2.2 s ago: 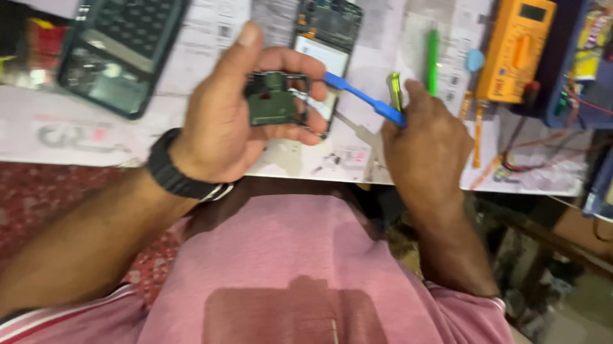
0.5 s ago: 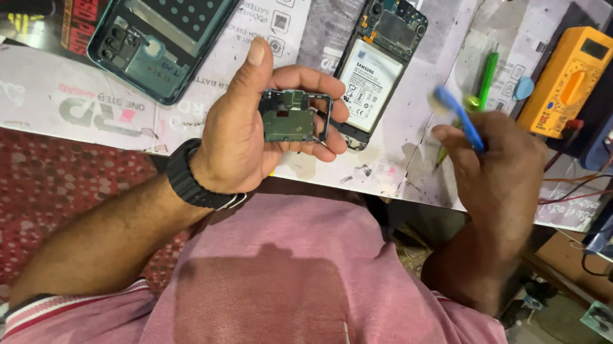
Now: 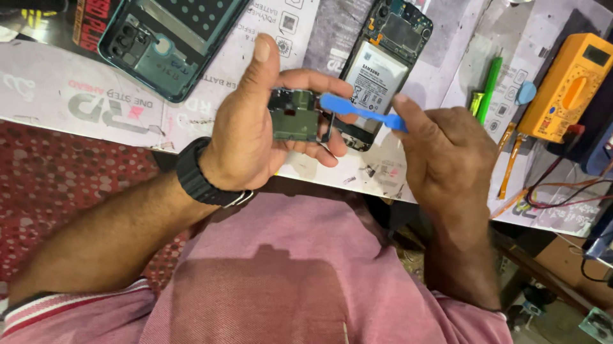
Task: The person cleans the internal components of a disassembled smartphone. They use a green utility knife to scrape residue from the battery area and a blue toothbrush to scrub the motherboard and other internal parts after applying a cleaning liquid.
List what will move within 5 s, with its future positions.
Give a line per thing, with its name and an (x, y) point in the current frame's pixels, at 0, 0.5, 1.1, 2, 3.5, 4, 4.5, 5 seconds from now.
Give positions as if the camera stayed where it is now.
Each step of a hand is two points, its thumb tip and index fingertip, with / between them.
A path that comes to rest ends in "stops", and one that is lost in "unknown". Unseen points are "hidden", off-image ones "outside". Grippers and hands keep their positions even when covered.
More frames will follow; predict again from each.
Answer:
dark green motherboard cover: (299, 116) (301, 114) (306, 108) (312, 104) (319, 106) (317, 103) (315, 98) (306, 91)
blue toothbrush: (385, 118) (378, 130) (393, 111) (384, 115) (373, 102) (386, 102) (384, 92) (398, 97)
left hand: (253, 26)/(349, 92) (245, 25)/(352, 88) (258, 13)/(357, 79) (260, 7)/(362, 77) (267, 3)/(367, 85) outside/(365, 82) (267, 0)/(363, 75) outside/(354, 62)
right hand: (391, 124)/(392, 100) (393, 128)/(392, 100) (401, 117)/(407, 89) (401, 121)/(406, 94) (385, 108)/(396, 80) (392, 108)/(400, 83) (398, 102)/(407, 78) (404, 104)/(412, 80)

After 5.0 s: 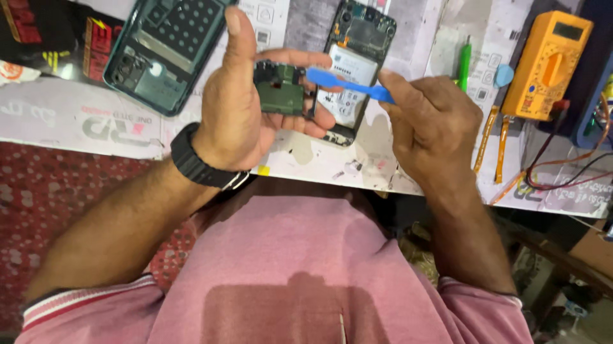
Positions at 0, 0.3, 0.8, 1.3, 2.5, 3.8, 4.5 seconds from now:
dark green motherboard cover: (284, 90) (286, 89) (286, 88) (286, 85) (294, 88) (295, 97) (300, 86)
blue toothbrush: (374, 91) (363, 91) (376, 93) (378, 87) (371, 87) (342, 95) (342, 94)
left hand: (221, 10)/(330, 63) (224, 10)/(330, 65) (223, 18)/(328, 66) (222, 17)/(329, 63) (238, 23)/(339, 60) (232, 13)/(336, 64) (229, 11)/(345, 63)
right hand: (382, 97)/(382, 73) (380, 94)/(378, 72) (392, 98)/(395, 77) (398, 95)/(395, 72) (387, 96)/(390, 72) (362, 101)/(363, 70) (357, 103)/(357, 69)

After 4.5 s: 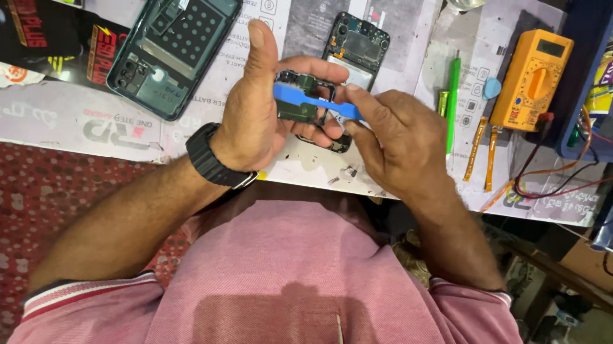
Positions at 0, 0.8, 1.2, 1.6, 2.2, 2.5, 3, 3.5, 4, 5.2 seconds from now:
dark green motherboard cover: (303, 101) (310, 100) (319, 89) (309, 85) (313, 83) (310, 70) (295, 61) (297, 68) stops
blue toothbrush: (340, 109) (360, 88) (358, 89) (365, 84) (363, 80) (361, 69) (384, 77) (391, 70) (386, 68) (386, 64)
left hand: (243, 38)/(342, 81) (289, 21)/(351, 80) (304, 42)/(355, 62) (280, 14)/(348, 66) (276, 6)/(351, 71) (277, 1)/(354, 48) (268, 4)/(338, 31) outside/(339, 39) outside/(344, 41) outside/(335, 39)
right hand: (354, 117)/(353, 86) (379, 91)/(374, 69) (367, 91)/(372, 72) (371, 84)/(373, 64) (373, 83)/(375, 64) (371, 79)/(378, 56) (380, 82)/(389, 63) (390, 76)/(399, 57) stops

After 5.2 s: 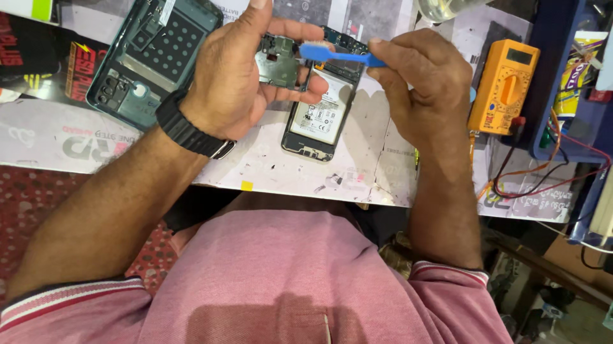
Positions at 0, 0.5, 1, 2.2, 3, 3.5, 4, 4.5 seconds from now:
blue toothbrush: (366, 59) (353, 77) (358, 63) (363, 63) (368, 63) (373, 62) (334, 63) (388, 85)
left hand: outside/(314, 36) outside/(313, 39) outside/(315, 36) outside/(319, 41) outside/(319, 39) outside/(320, 37) outside/(325, 46) (243, 1)/(297, 37)
right hand: (371, 72)/(376, 51) (360, 80)/(365, 61) (365, 70)/(372, 49) (361, 70)/(365, 50) (365, 72)/(371, 50) (370, 68)/(375, 48) (338, 70)/(339, 46) (390, 95)/(405, 87)

